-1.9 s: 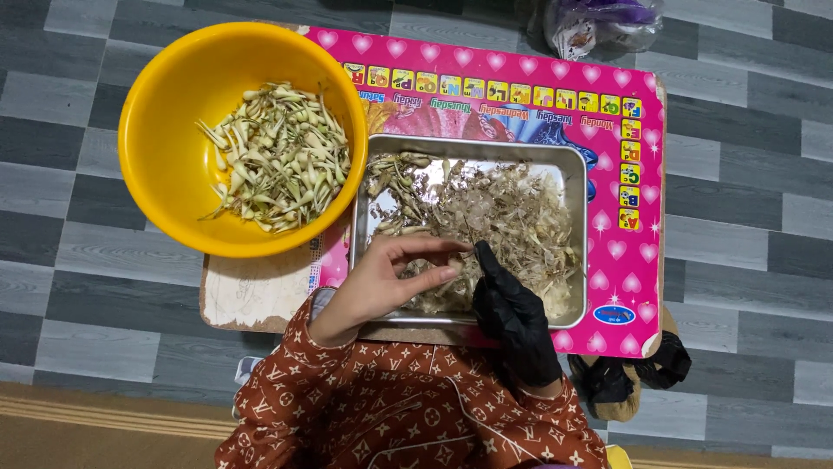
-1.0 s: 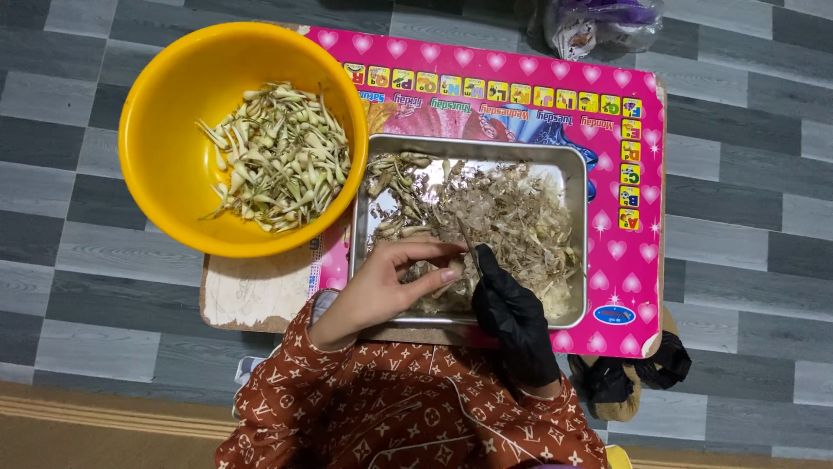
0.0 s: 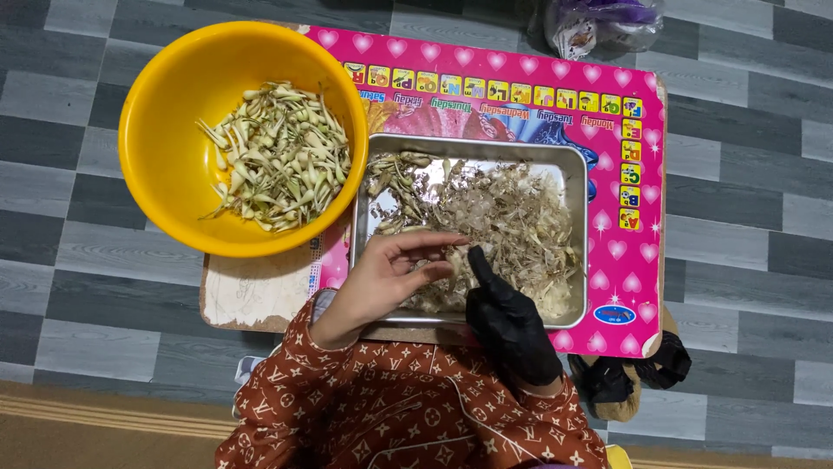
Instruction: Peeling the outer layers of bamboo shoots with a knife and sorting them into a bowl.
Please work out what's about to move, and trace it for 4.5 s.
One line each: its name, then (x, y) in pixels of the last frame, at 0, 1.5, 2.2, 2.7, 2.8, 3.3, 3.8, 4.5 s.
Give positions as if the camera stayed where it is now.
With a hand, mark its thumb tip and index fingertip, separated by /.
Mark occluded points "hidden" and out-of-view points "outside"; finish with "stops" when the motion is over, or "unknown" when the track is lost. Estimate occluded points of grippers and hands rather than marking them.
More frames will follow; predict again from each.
small paring knife: (466, 264) (452, 287) (446, 277) (444, 278) (445, 275) (454, 273) (472, 258) (465, 275)
left hand: (452, 274)/(467, 240) (452, 277)/(468, 251) (446, 283)/(470, 255) (440, 289)/(464, 262) (444, 286)/(467, 254) (450, 290)/(473, 251) (446, 289)/(467, 254) (452, 284)/(472, 252)
right hand: (474, 308)/(469, 265) (468, 322)/(467, 289) (465, 316)/(465, 289) (465, 315)/(463, 286) (464, 313)/(464, 284) (470, 312)/(468, 284) (487, 304)/(479, 266) (473, 311)/(478, 257)

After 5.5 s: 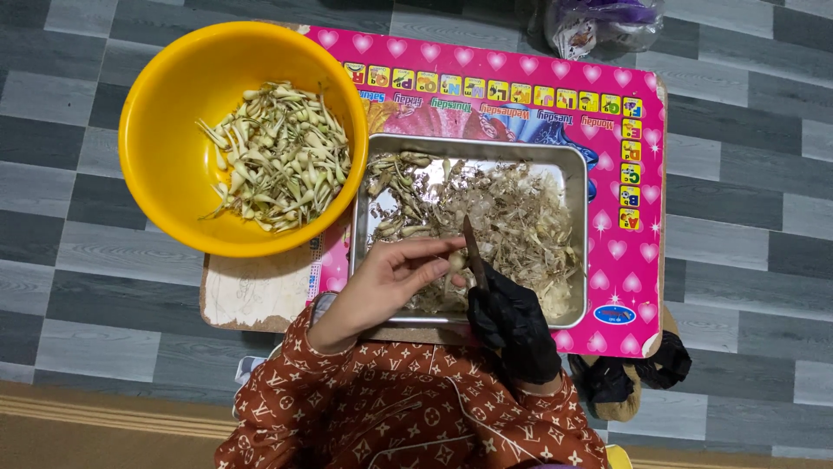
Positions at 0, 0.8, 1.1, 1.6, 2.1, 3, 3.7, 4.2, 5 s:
small paring knife: (475, 258) (480, 256) (490, 248) (455, 276) (454, 250) (438, 277) (452, 273) (461, 261) (471, 268)
left hand: (449, 271)/(464, 246) (448, 275)/(465, 255) (453, 269)/(472, 249) (447, 287)/(467, 258) (445, 284)/(462, 263) (436, 290)/(452, 272) (449, 290)/(453, 299) (454, 287)/(463, 292) (453, 286)/(466, 281)
right hand: (486, 295)/(467, 263) (489, 293)/(471, 258) (494, 289)/(478, 254) (470, 310)/(475, 276) (471, 300)/(468, 260) (470, 303)/(473, 270) (478, 304)/(474, 265) (493, 298)/(485, 261) (489, 307)/(474, 270)

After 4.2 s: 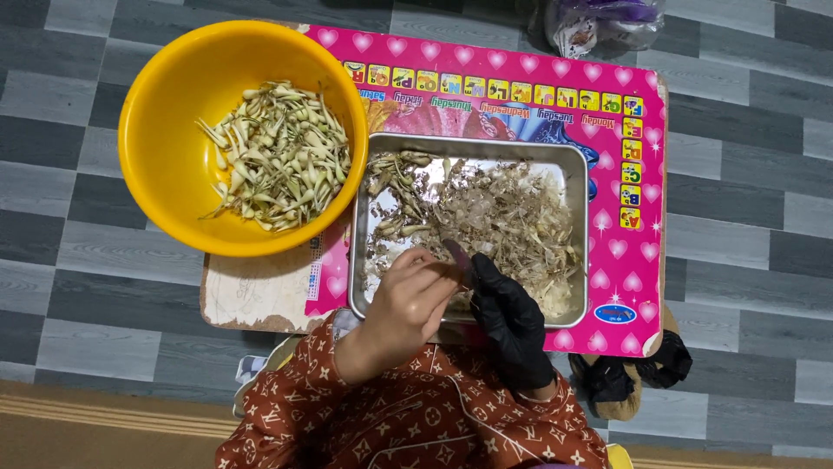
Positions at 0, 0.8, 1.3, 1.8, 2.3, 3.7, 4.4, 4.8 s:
small paring knife: (461, 261) (471, 267) (456, 269) (482, 246) (482, 257) (488, 245) (460, 257) (494, 257)
plump pale shoot: (463, 276) (462, 274) (463, 285) (471, 274) (464, 274) (469, 271) (461, 288) (488, 295)
left hand: (454, 287)/(463, 291) (452, 285)/(466, 281) (449, 289)/(459, 291) (463, 280)/(473, 269) (457, 278)/(470, 271) (455, 274)/(475, 263) (458, 286)/(458, 306) (475, 296)/(488, 289)
right hand: (493, 297)/(485, 260) (489, 307)/(474, 270) (482, 304)/(477, 276) (486, 285)/(476, 267) (492, 295)/(477, 265) (486, 297)/(478, 264) (481, 303)/(476, 270) (491, 291)/(486, 263)

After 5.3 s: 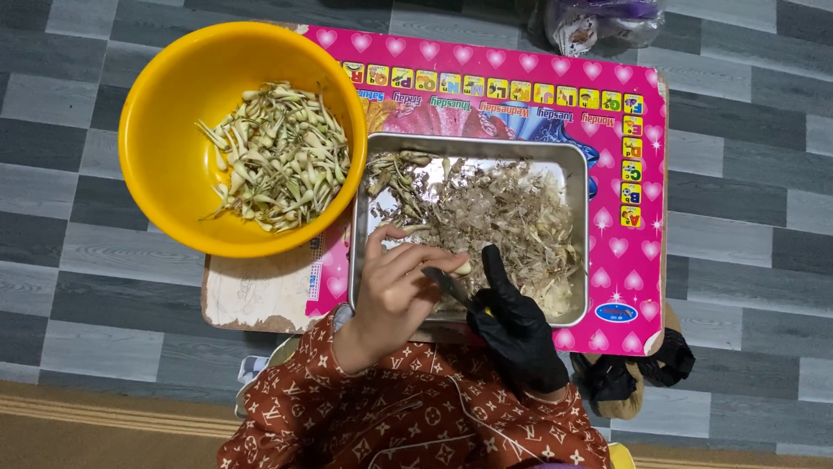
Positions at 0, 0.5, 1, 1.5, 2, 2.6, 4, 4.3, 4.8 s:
small paring knife: (450, 288) (460, 259) (499, 221) (452, 270) (461, 272) (469, 272) (455, 279) (453, 280) (464, 262)
left hand: (454, 275)/(465, 260) (453, 278)/(453, 280) (464, 275)/(471, 266) (455, 277)/(454, 277) (455, 283)/(454, 276) (452, 276)/(450, 273) (444, 278)/(445, 268) stops
right hand: (483, 308)/(483, 274) (477, 293)/(473, 275) (491, 267)/(501, 246) (471, 304)/(474, 276) (476, 304)/(474, 280) (485, 297)/(478, 264) (478, 320)/(472, 286) (470, 316)/(464, 291) (473, 314)/(469, 286)

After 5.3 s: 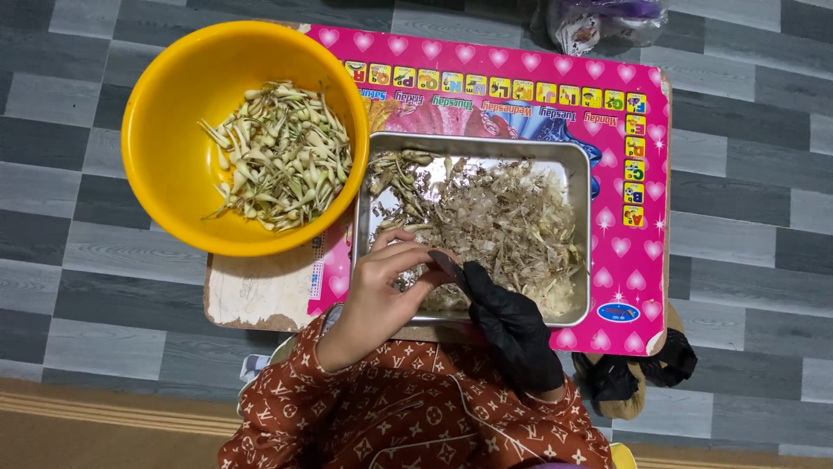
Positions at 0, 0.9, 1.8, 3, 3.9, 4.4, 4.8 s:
small paring knife: (452, 270) (486, 264) (470, 254) (498, 255) (473, 257) (469, 244) (471, 235)
plump pale shoot: (445, 264) (449, 261) (456, 267) (465, 254) (442, 283) (440, 281) (447, 289)
left hand: (442, 275)/(442, 265) (453, 279)/(454, 255) (456, 280)/(452, 264) (459, 274)/(467, 261) (459, 287)/(466, 282) (453, 284)/(461, 274) (458, 290)/(462, 282)
right hand: (470, 307)/(467, 278) (491, 296)/(484, 264) (483, 303)/(480, 273) (500, 287)/(491, 255) (480, 290)/(470, 260) (483, 283)/(466, 256) (485, 286)/(476, 263)

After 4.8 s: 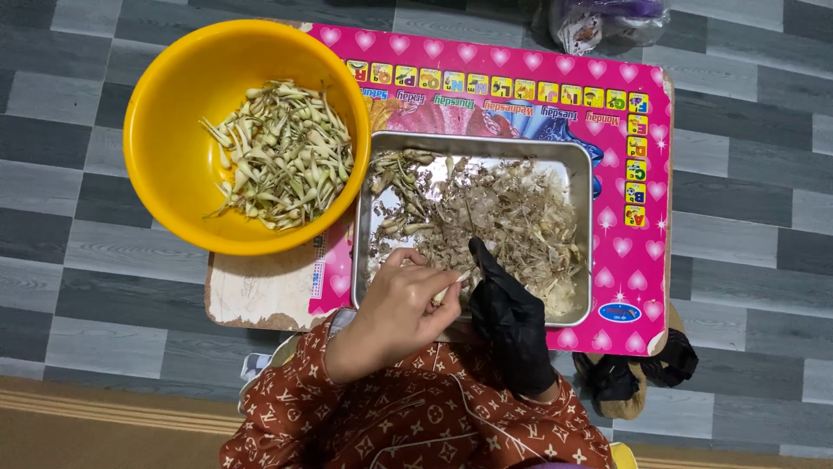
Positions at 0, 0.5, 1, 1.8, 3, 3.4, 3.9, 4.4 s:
small paring knife: (472, 234) (456, 241) (551, 202) (516, 216) (471, 225) (496, 217) (475, 268) (486, 252)
slender pale shoot: hidden hidden hidden (419, 226) (464, 264) (468, 262) (460, 252) (463, 256)
left hand: (459, 289)/(463, 281) (459, 292)/(461, 286) (293, 208)/(298, 205) (411, 239)/(410, 228) (464, 269)/(464, 269) (459, 263)/(467, 254) (464, 270)/(463, 234) (462, 264)/(466, 236)
right hand: (486, 286)/(478, 263) (498, 277)/(503, 241) (540, 251)/(539, 226) (522, 260)/(520, 229) (487, 274)/(479, 239) (507, 269)/(491, 243) (482, 302)/(472, 276) (486, 297)/(473, 274)

